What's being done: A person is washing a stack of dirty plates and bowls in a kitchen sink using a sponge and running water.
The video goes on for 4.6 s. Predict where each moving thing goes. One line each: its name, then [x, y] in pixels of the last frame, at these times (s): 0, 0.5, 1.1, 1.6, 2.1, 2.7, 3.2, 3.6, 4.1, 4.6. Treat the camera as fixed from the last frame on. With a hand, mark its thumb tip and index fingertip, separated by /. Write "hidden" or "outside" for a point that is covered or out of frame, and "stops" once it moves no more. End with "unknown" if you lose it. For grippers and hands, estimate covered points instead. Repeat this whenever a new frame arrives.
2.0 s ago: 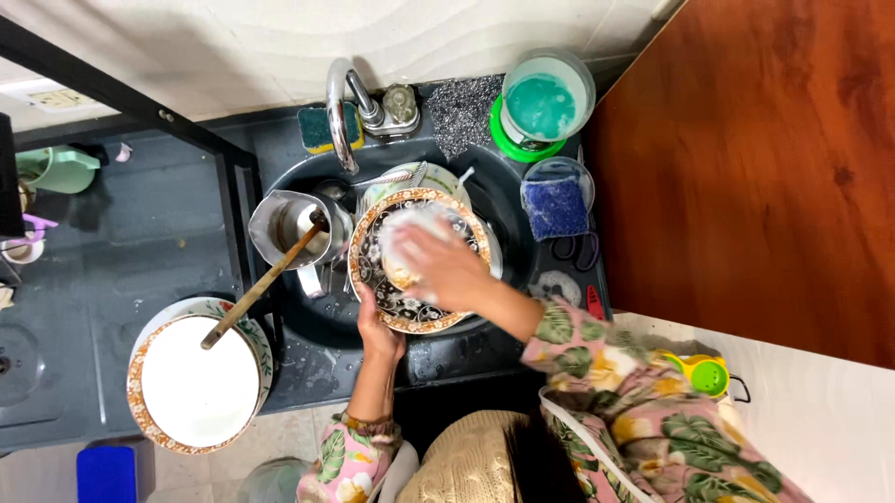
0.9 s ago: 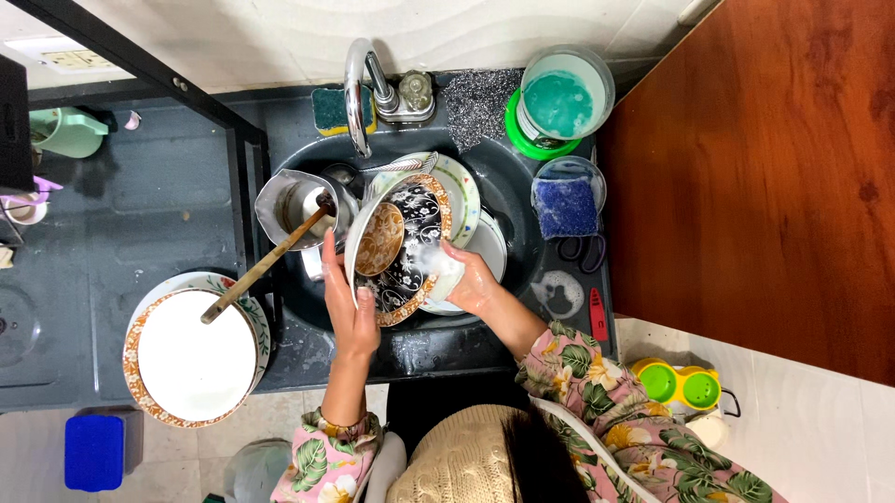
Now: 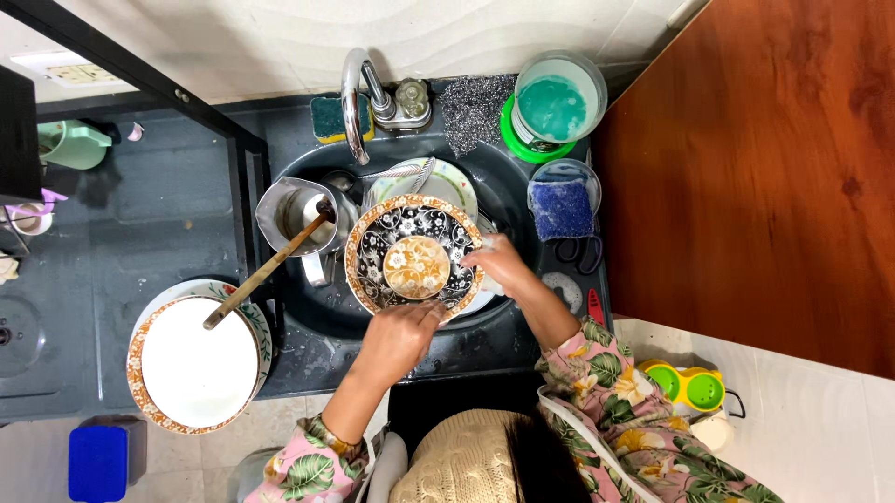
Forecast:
black and orange floral bowl: [414, 260] [421, 271] [409, 268] [415, 285] [397, 268] [404, 276] [375, 288] [287, 365] [194, 375] [188, 365]
white scouring sponge: [488, 251] [471, 231] [411, 260] [415, 240] [461, 284] [429, 248] [449, 302] [375, 336] [236, 311] [249, 321]
left hand: [440, 323]/[442, 314] [454, 306]/[452, 312] [391, 282]/[399, 275] [398, 289]/[407, 280] [335, 273]/[347, 257] [374, 286]/[387, 268] [406, 355]/[417, 330] [312, 446]/[324, 399] [236, 414]/[242, 383] [244, 391]/[242, 364]
right hand: [465, 260]/[476, 245] [455, 245]/[468, 216] [402, 300]/[382, 274] [411, 261]/[391, 234] [459, 283]/[462, 242] [419, 242]/[410, 206] [435, 267]/[416, 249] [340, 324]/[345, 319] [221, 354]/[239, 318] [237, 328]/[234, 298]

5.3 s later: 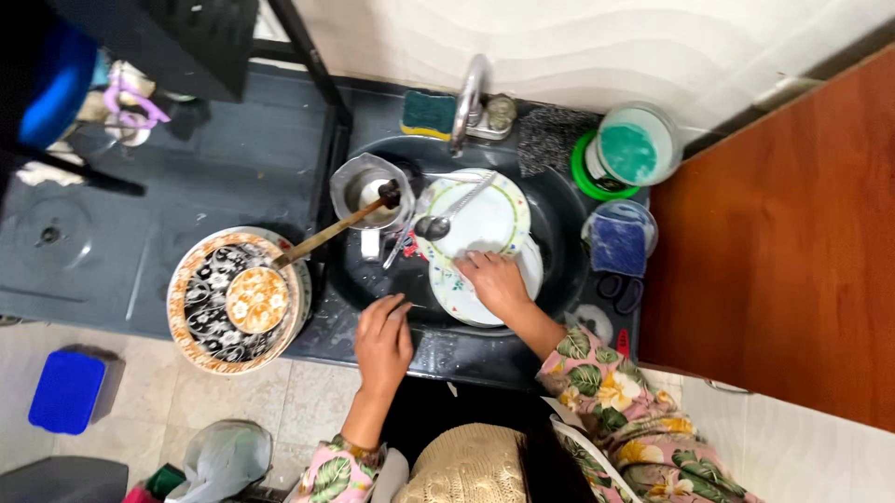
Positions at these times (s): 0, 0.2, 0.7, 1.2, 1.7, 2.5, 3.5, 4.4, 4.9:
white scouring sponge: [475, 256] [486, 254] [478, 255] [468, 313] [462, 324] [431, 333] [418, 293] [413, 279] [449, 290]
large green-rimmed plate: [473, 221] [473, 221] [473, 221] [459, 265] [430, 314] [424, 332] [427, 324] stops
left hand: [402, 316]/[412, 304] [429, 307]/[439, 300] [449, 283]/[447, 277] [426, 273]/[414, 271] [386, 308]/[387, 317] [377, 337]/[357, 340] [370, 336]/[352, 327] [376, 334]/[354, 324] [362, 333]/[356, 323]
right hand: [471, 271]/[458, 264] [472, 271]/[468, 264] [471, 257]/[476, 261] [466, 307]/[466, 307] [469, 346]/[449, 318] [418, 376]/[404, 348] [397, 314]/[391, 289] [410, 333]/[389, 295] [420, 330]/[409, 307]

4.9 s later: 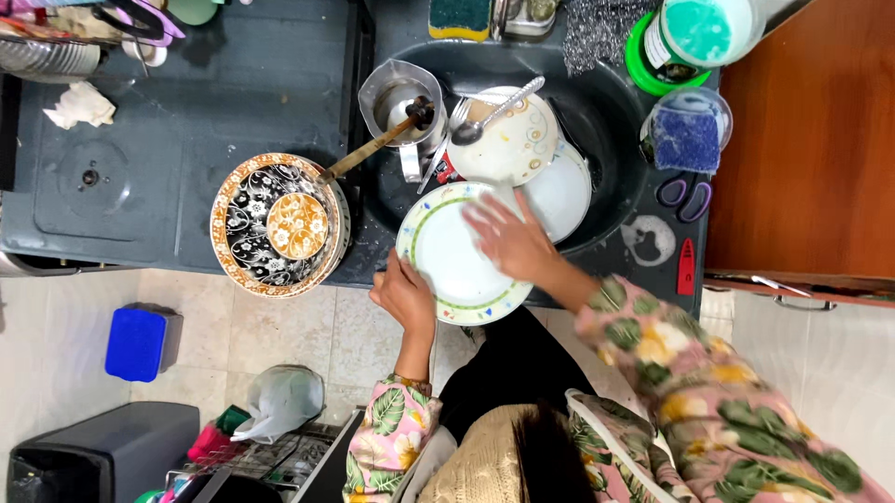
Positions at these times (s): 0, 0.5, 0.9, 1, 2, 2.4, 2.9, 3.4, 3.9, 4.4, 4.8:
white scouring sponge: [492, 210] [440, 246] [511, 228] [517, 208] [528, 252] [458, 256] [511, 235] [451, 225] [520, 197] [558, 195] [585, 199]
large green-rimmed plate: [466, 253] [466, 250] [466, 250] [466, 249] [466, 252] [467, 250] [468, 251] [468, 251] [466, 251] [479, 226] [507, 149]
left hand: [403, 260]/[396, 251] [408, 254]/[397, 248] [423, 252]/[396, 249] [422, 251]/[395, 250] [414, 250]/[396, 245] [407, 250]/[395, 243] [409, 250]/[397, 244] [408, 251]/[397, 244] [416, 250]/[399, 255] [433, 220]/[409, 215] [474, 178]/[464, 179]
right hand: [464, 254]/[450, 231] [432, 290]/[417, 267] [494, 267]/[476, 237] [501, 247]/[485, 216] [509, 279]/[504, 266] [442, 294]/[428, 284] [486, 270]/[473, 239] [431, 258]/[418, 231] [494, 225]/[498, 188] [521, 200]/[531, 186] [536, 182]/[560, 164]

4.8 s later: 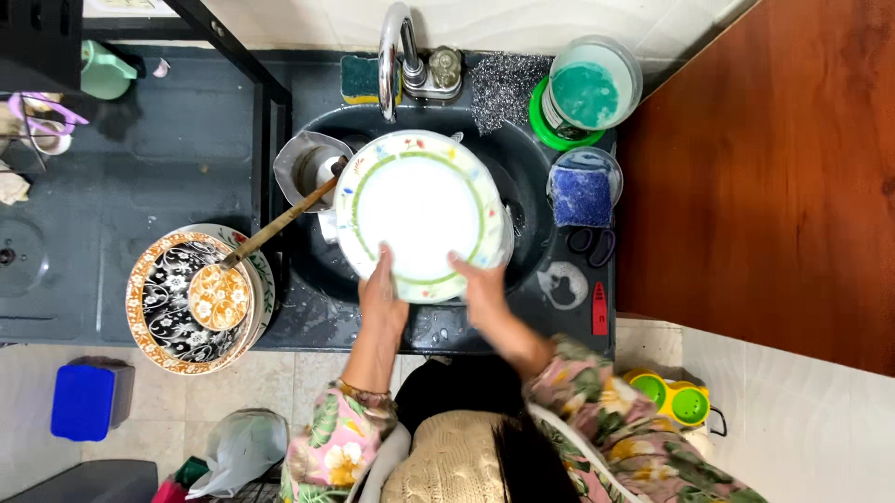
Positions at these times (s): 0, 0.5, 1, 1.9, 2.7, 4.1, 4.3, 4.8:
white scouring sponge: [492, 260] [502, 260] [504, 251] hidden [471, 297] [273, 297] [318, 297] [430, 222]
large green-rimmed plate: [418, 215] [437, 204] [433, 209] [428, 268] [393, 287] [226, 289] [209, 292] [192, 285]
left hand: [388, 244]/[383, 241] [411, 221]/[409, 222] [413, 226]/[411, 232] [392, 254]/[374, 252] [332, 309]/[322, 323] [178, 347]/[144, 366] [183, 349]/[125, 359] [341, 298]/[332, 283]
right hand: [444, 248]/[468, 226] [455, 243]/[479, 222] [457, 237]/[475, 221] [470, 228]/[460, 238] [401, 275]/[438, 255] [237, 290]/[260, 275] [302, 295]/[297, 280] [422, 238]/[410, 231]

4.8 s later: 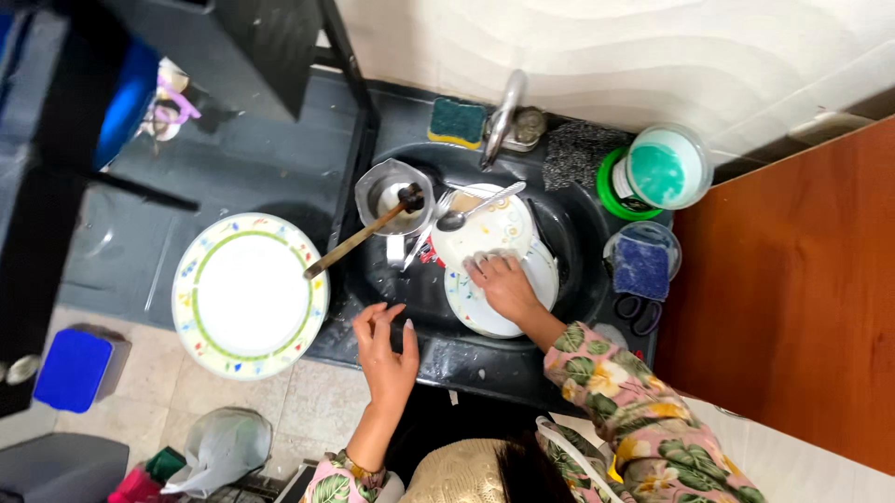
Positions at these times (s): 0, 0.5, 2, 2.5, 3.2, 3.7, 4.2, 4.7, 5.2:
white scouring sponge: [489, 261] [495, 251] [453, 276] [529, 273] [662, 159] [638, 160] [666, 154] [554, 222] [441, 341]
small white plate with circle pattern: [482, 229] [482, 229] [428, 339] [470, 323] [501, 282] [504, 281] [486, 287] [459, 302] [418, 339]
left hand: [406, 322]/[401, 307] [438, 333]/[436, 328] [378, 351]/[381, 344] [422, 319]/[428, 311] [482, 257]/[477, 246] [489, 254]/[485, 242] [464, 266]/[462, 257] [426, 296]/[428, 289] [374, 343]/[378, 338]
right hand: [479, 275]/[468, 267] [480, 256]/[482, 259] [449, 284]/[444, 265] [521, 271]/[527, 249] [611, 167]/[663, 163] [614, 179]/[616, 176] [646, 133]/[659, 176] [614, 188]/[553, 193] [434, 371]/[427, 343]

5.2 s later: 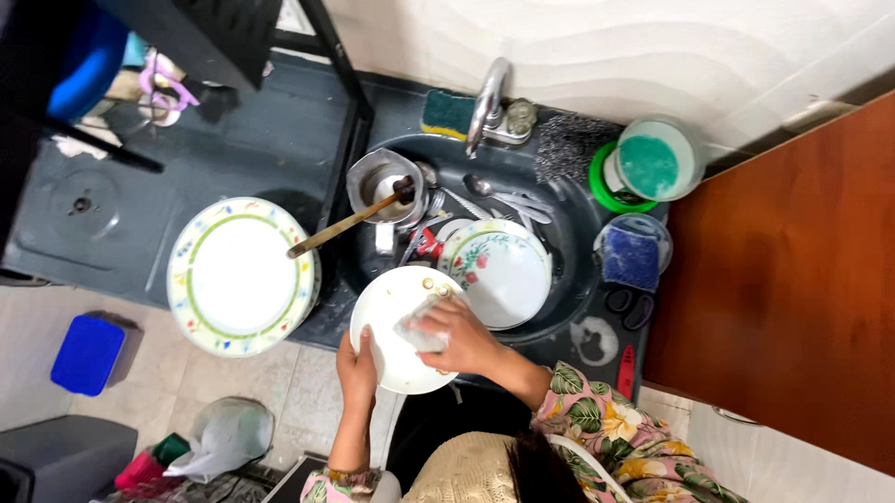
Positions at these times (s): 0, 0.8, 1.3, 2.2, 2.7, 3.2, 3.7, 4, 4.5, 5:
white scouring sponge: [424, 327] [430, 332] [417, 328] [426, 276] [429, 289] [404, 325] [397, 290] [389, 318] [462, 299] [453, 329]
left hand: [362, 329]/[366, 325] [354, 327]/[348, 312] [356, 323]/[349, 308] [353, 330]/[351, 311] [359, 325]/[353, 310] [364, 318]/[354, 304] [356, 315]/[355, 304] stops
right hand: [416, 356]/[409, 328] [411, 368]/[403, 338] [406, 364]/[387, 339] [404, 304]/[398, 273] [396, 320]/[395, 287] [381, 371]/[377, 345] [380, 321]/[372, 286] [373, 364]/[368, 335] [451, 334]/[426, 310] [439, 363]/[424, 331]

